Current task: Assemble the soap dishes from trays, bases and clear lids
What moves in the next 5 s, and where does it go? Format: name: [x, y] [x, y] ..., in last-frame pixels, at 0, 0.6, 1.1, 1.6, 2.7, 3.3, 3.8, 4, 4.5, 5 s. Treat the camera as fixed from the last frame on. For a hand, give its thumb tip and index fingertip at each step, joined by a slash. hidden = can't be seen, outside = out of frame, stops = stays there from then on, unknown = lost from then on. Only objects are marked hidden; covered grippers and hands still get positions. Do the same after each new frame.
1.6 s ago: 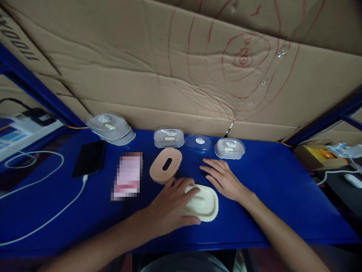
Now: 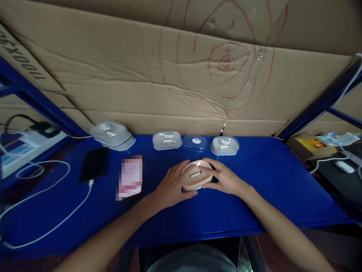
pink slotted soap tray: [196, 175] [194, 174] [192, 170] [192, 167] [191, 167] [192, 169] [190, 170] [190, 169] [194, 173] [194, 173]
clear plastic lid: [195, 142] [195, 142] [195, 142] [195, 142] [195, 142] [195, 142] [193, 142] [193, 141] [195, 171] [195, 171]
left hand: [193, 190]/[200, 167] [190, 185]/[197, 168] [188, 183]/[195, 166] [190, 181]/[191, 159] [188, 180]/[188, 159] [187, 184]/[188, 160] [185, 186]/[188, 167] [186, 184]/[184, 154] [193, 188]/[186, 152] [194, 187]/[191, 157]
right hand: [204, 187]/[198, 167] [201, 186]/[195, 168] [200, 183]/[195, 166] [200, 179]/[196, 163] [201, 178]/[195, 166] [202, 179]/[195, 164] [192, 150]/[192, 136] [192, 150]/[191, 134] [199, 183]/[193, 163] [199, 186]/[194, 164]

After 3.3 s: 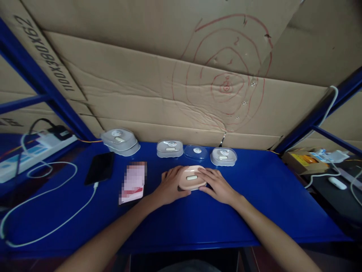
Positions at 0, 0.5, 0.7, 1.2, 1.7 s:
clear plastic lid: [196, 152] [194, 152] [194, 151] [195, 179] [195, 179]
left hand: [187, 192]/[189, 169] [184, 194]/[188, 176] [185, 192]/[186, 163] [192, 197]/[187, 161] [193, 195]/[192, 166]
right hand: [201, 188]/[195, 173] [193, 160]/[193, 146] [192, 159]/[193, 145] [198, 192]/[194, 171] [198, 194]/[194, 172]

